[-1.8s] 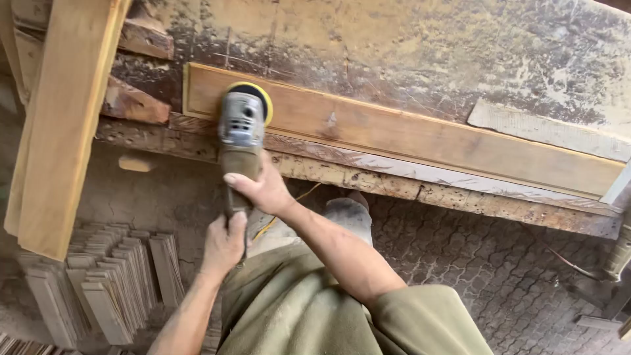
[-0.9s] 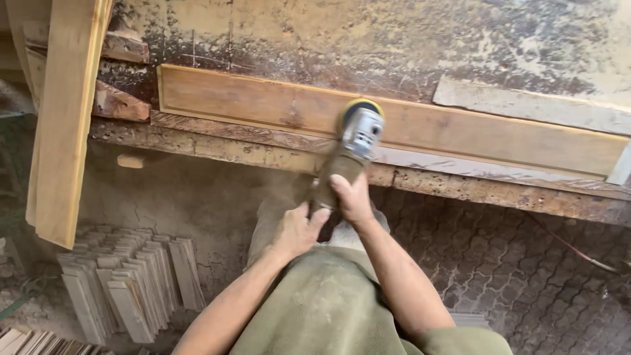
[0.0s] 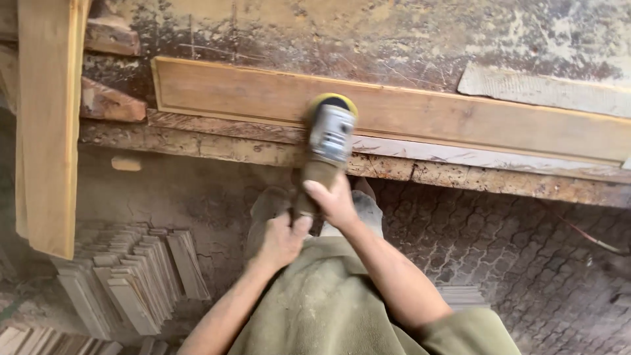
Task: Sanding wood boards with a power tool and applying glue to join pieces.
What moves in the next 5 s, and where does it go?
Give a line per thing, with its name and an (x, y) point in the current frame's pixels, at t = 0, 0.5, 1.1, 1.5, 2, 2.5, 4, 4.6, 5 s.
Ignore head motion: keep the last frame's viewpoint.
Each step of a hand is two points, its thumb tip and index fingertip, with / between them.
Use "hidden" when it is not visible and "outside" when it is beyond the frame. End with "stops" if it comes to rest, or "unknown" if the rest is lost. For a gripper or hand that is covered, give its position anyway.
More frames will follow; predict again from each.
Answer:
power sander with yellow-rimmed brown disc: (323, 165) (289, 171) (350, 174) (267, 162) (261, 163) (169, 142) (228, 167) (540, 189) (570, 175)
left hand: (310, 216)/(302, 228) (298, 230)/(289, 231) (336, 227)/(319, 239) (259, 219)/(258, 233) (262, 219)/(262, 234) (190, 195)/(214, 213) (233, 212)/(255, 225) (500, 242)/(497, 240) (553, 218)/(498, 214)
right hand: (303, 185)/(312, 168) (272, 195)/(286, 167) (333, 196)/(340, 179) (245, 187)/(250, 170) (235, 186)/(242, 173) (141, 161)/(172, 138) (231, 190)/(230, 174) (524, 197)/(516, 184) (565, 180)/(552, 165)

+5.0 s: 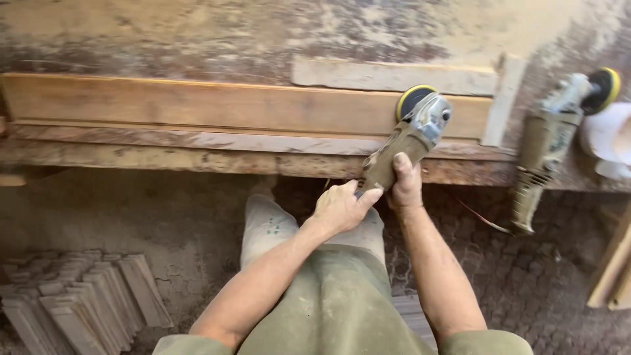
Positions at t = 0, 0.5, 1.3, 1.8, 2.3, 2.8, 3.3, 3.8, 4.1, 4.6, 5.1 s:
power sander with yellow-rimmed brown disc: (402, 150) (71, 145) (279, 159) (454, 176) (481, 269) (591, 271) outside (556, 176) (563, 157) (542, 175) (542, 175)
power sander with yellow-rimmed maroon disc: (548, 143) (548, 143) (548, 143) (548, 143) (548, 143) (548, 143) (552, 136) (550, 107) (538, 104) (513, 115) (513, 115)
left hand: (381, 191)/(358, 197) (89, 190)/(126, 213) (283, 208)/(282, 231) (437, 247)/(415, 223) (423, 307)/(419, 294) (419, 244)/(398, 231) (565, 214)/(563, 216) (522, 181)/(517, 177) (503, 176)/(499, 180) (325, 194)/(316, 201) (297, 200)/(292, 199)
right hand: (397, 154)/(393, 143) (28, 161)/(44, 148) (266, 172)/(276, 156) (446, 187)/(448, 172) (469, 294)/(474, 264) (580, 270)/(593, 272) outside (539, 181)/(574, 173) (538, 172)/(576, 162) (396, 209)/(397, 212) (382, 184)/(386, 179)

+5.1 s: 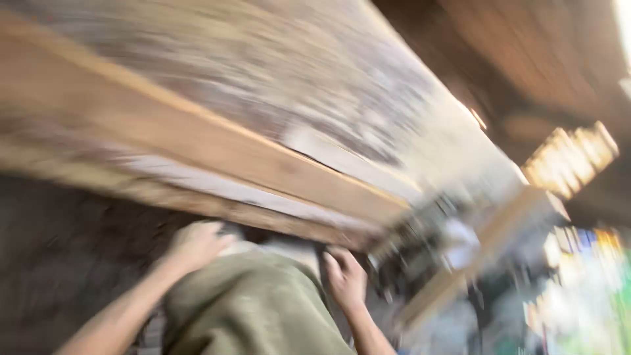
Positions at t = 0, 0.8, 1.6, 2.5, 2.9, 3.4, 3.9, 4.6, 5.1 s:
small white glue bottle: hidden (447, 265) (419, 260) (105, 170) (84, 139) (165, 124) (169, 114) (276, 211) (373, 261)
left hand: (228, 239)/(217, 230) (419, 305)/(411, 287) (418, 263)/(414, 250) (132, 175)/(114, 166) (113, 149)/(91, 139) (163, 128)/(151, 139) (165, 122)/(152, 132) (272, 221)/(278, 196) (365, 267)/(369, 248)
right hand: (328, 259)/(330, 253) (440, 257)/(446, 260) (434, 239)/(434, 241) (203, 115)/(203, 110) (180, 176)/(209, 127) (252, 200)/(280, 167) (277, 203)/(308, 178) (330, 250)/(335, 260) (453, 239)/(447, 245)

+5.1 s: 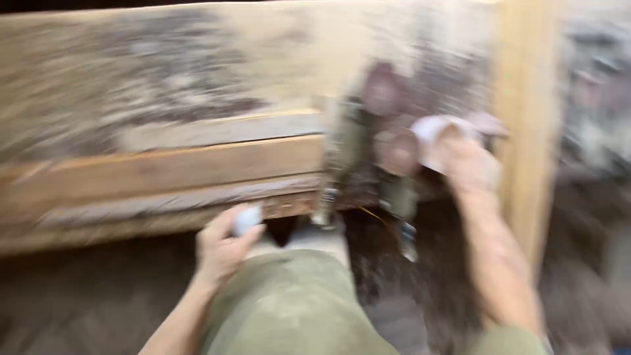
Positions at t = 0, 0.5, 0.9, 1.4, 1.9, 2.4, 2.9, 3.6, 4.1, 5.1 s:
small white glue bottle: (247, 219) (187, 244) (82, 264) (25, 274) (171, 229) (194, 241) (115, 242) outside outside outside
folded piece of maroon sandpaper: (487, 124) (487, 124) (487, 124) (487, 124) (487, 124) hidden hidden (31, 195) outside outside
left hand: (258, 230)/(248, 207) (197, 253)/(183, 233) (97, 264)/(84, 256) (42, 269)/(21, 266) (182, 235)/(168, 218) (210, 246)/(194, 229) (130, 245)/(111, 231) outside outside outside
right hand: (455, 143)/(456, 156) (480, 154)/(479, 159) (120, 175)/(117, 173) (110, 202)/(91, 190) (410, 213)/(412, 206) (464, 132)/(468, 135) (350, 191)/(353, 176) (70, 204)/(69, 193) (26, 170)/(34, 163) (28, 167)/(32, 163)

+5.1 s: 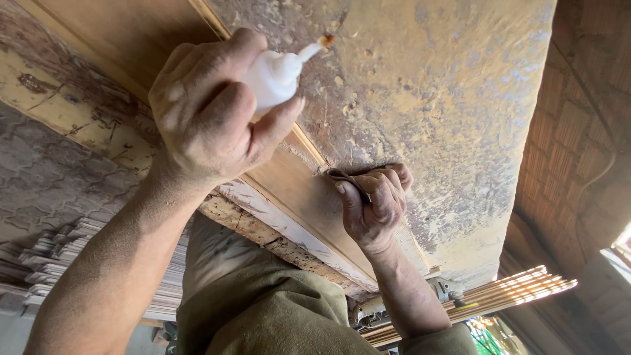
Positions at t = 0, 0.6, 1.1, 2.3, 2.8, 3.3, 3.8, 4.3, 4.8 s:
small white glue bottle: (273, 77) (273, 80) (275, 75) (297, 213) (301, 209) (300, 209) (307, 211) (282, 233) (232, 226)
folded piece of maroon sandpaper: (345, 177) (356, 167) (338, 165) (380, 208) (378, 212) (380, 214) (382, 215) (388, 219) (375, 197)
left hand: (302, 88)/(259, 99) (304, 89)/(264, 85) (303, 88)/(263, 91) (303, 211)/(289, 225) (302, 208)/(291, 225) (300, 209)/(290, 225) (307, 208)/(296, 227) (298, 235)/(290, 228) (249, 224)/(238, 215)
right hand: (335, 181)/(347, 186) (351, 170)/(362, 187) (318, 167)/(337, 169) (398, 211)/(402, 219) (399, 215)/(402, 219) (402, 218)/(405, 221) (404, 220)/(407, 221) (409, 221)/(411, 224) (369, 208)/(372, 206)

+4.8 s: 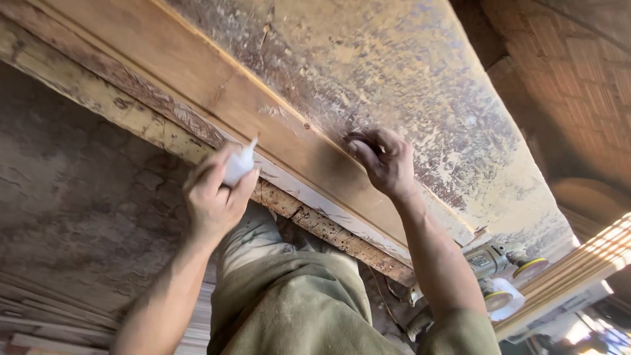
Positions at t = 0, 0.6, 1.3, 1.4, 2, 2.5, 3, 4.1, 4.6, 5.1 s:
power sander with yellow-rimmed maroon disc: (485, 262) (485, 262) (485, 262) (485, 262) (485, 262) (485, 262) (485, 262) (485, 262) (475, 267) (455, 331)
small white glue bottle: (240, 165) (240, 71) (240, 64) (236, 64) (242, 59) (218, 71) (278, 247) outside (482, 314) outside
folded piece of maroon sandpaper: (359, 139) (321, 121) (314, 109) (331, 113) (306, 102) hidden hidden (509, 316) (509, 316) hidden
left hand: (252, 164)/(241, 154) (269, 79)/(249, 85) (270, 76)/(248, 83) (266, 76)/(247, 85) (269, 74)/(247, 82) (252, 77)/(235, 69) (261, 207)/(254, 190) (431, 343)/(438, 337) (434, 307)/(426, 289) outside/(395, 352)
right hand: (349, 143)/(353, 142) (310, 119)/(318, 127) (293, 99)/(309, 108) (316, 105)/(322, 110) (281, 94)/(303, 100) (267, 82)/(268, 80) (410, 217)/(416, 227) (447, 343)/(445, 328) (460, 290)/(476, 297) (462, 339)/(447, 297)

